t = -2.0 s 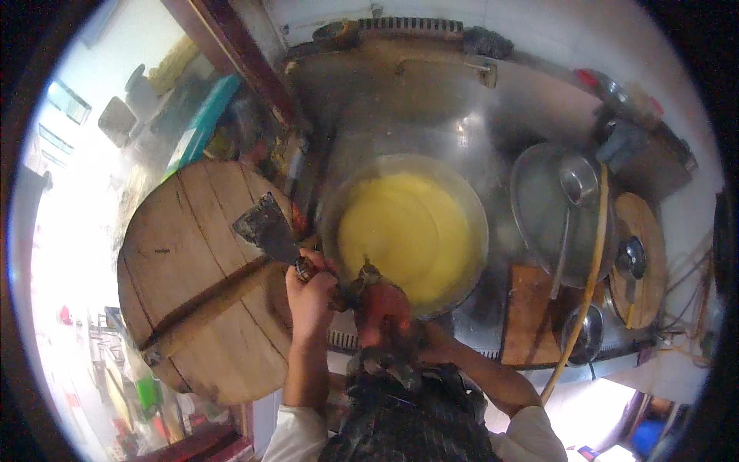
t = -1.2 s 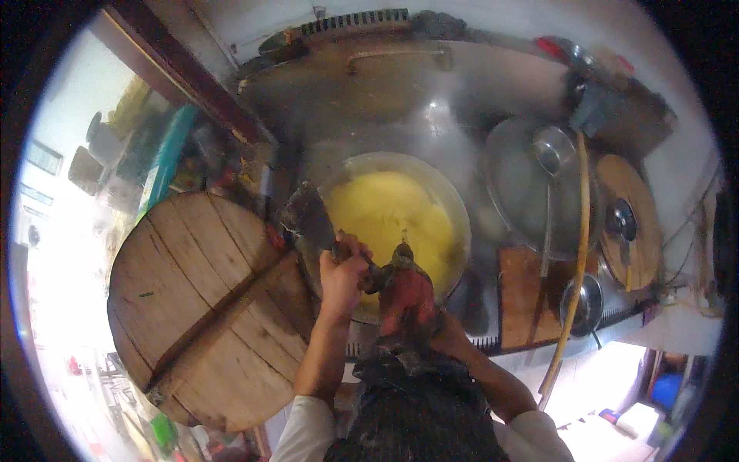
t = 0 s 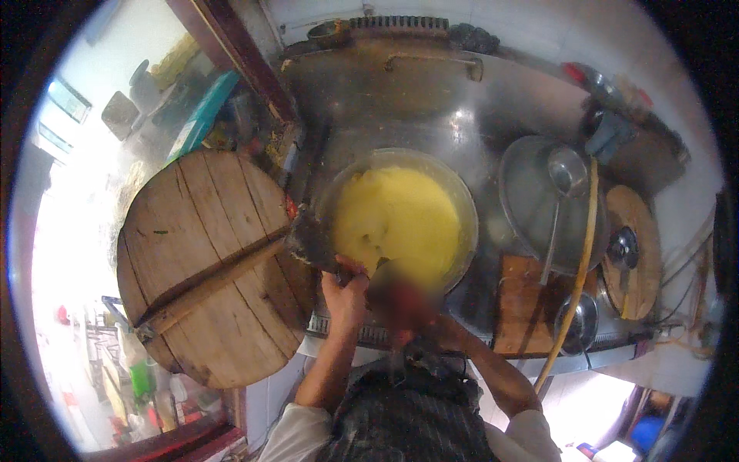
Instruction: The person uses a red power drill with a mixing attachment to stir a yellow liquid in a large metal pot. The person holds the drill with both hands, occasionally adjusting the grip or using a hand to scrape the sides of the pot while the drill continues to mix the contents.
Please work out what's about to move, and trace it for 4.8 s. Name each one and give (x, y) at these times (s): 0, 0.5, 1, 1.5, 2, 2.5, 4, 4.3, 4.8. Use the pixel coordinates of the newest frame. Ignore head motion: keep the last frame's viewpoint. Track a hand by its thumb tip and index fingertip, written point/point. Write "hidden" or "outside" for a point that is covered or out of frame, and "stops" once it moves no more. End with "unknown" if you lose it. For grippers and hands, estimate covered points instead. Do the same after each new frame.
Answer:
red power drill mixer: (402, 306) (387, 309) (400, 269) (403, 299) (395, 282) (438, 235) (458, 246) (462, 239) (462, 242)
metal scraper with wooden handle: (315, 245) (279, 237) (313, 190) (331, 195) (292, 167) hidden (397, 241) (383, 252) (393, 242)
left hand: (360, 278)/(348, 266) (339, 276)/(328, 264) (362, 223)/(353, 212) (368, 240)/(364, 230) (330, 215)/(328, 206) (336, 309)/(331, 298) (388, 267)/(383, 265) (384, 267)/(382, 262) (386, 262)/(384, 264)
right hand: (420, 342)/(412, 317) (411, 352)/(406, 331) (405, 311)/(410, 287) (406, 337)/(413, 316) (403, 365)/(405, 359) (429, 309)/(419, 290) (446, 319)/(436, 300) (450, 322)/(439, 299) (451, 322)/(439, 300)

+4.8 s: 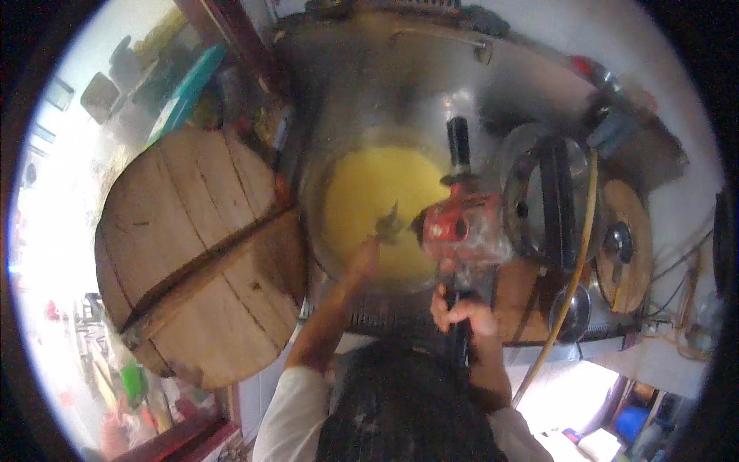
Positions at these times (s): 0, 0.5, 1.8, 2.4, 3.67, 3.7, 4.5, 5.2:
red power drill mixer: (468, 229) (470, 229) (464, 233) (470, 235) (422, 234) (422, 232) (422, 238) (445, 389)
metal scraper with wooden handle: (387, 223) (400, 213) hidden (366, 241) (388, 114) (388, 113) (399, 82) (613, 329)
left hand: (379, 244)/(377, 245) (381, 238)/(372, 232) (318, 285)/(320, 290) (342, 278)/(342, 277) (403, 133)/(401, 143) (403, 133)/(401, 142) (407, 126)/(404, 127) (521, 403)/(503, 356)
right hand: (455, 313)/(441, 290) (457, 312)/(442, 287) (456, 321)/(443, 299) (461, 325)/(448, 301) (433, 327)/(421, 319) (432, 326)/(421, 318) (434, 329)/(424, 305) (422, 389)/(411, 365)

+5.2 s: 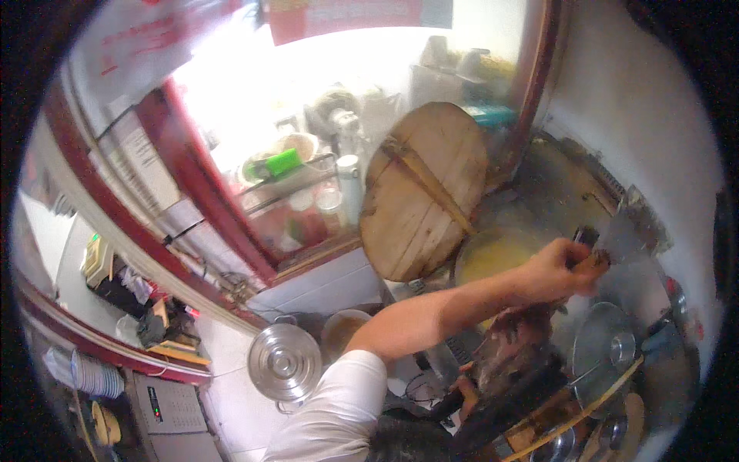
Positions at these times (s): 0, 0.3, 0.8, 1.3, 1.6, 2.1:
red power drill mixer: (514, 352) (429, 419) outside (305, 432) (340, 372) (348, 320)
metal scraper with wooden handle: (629, 234) (594, 334) (384, 432) (370, 340) (350, 258) (271, 242)
left hand: (598, 289)/(592, 279) (522, 393)/(533, 353) outside/(309, 454) (344, 380)/(348, 378) (321, 294)/(320, 288) (239, 223)/(238, 217)
right hand: (461, 379)/(466, 361) (401, 425)/(401, 408) outside outside/(266, 455) (295, 384)/(299, 385) (332, 305)/(328, 321)

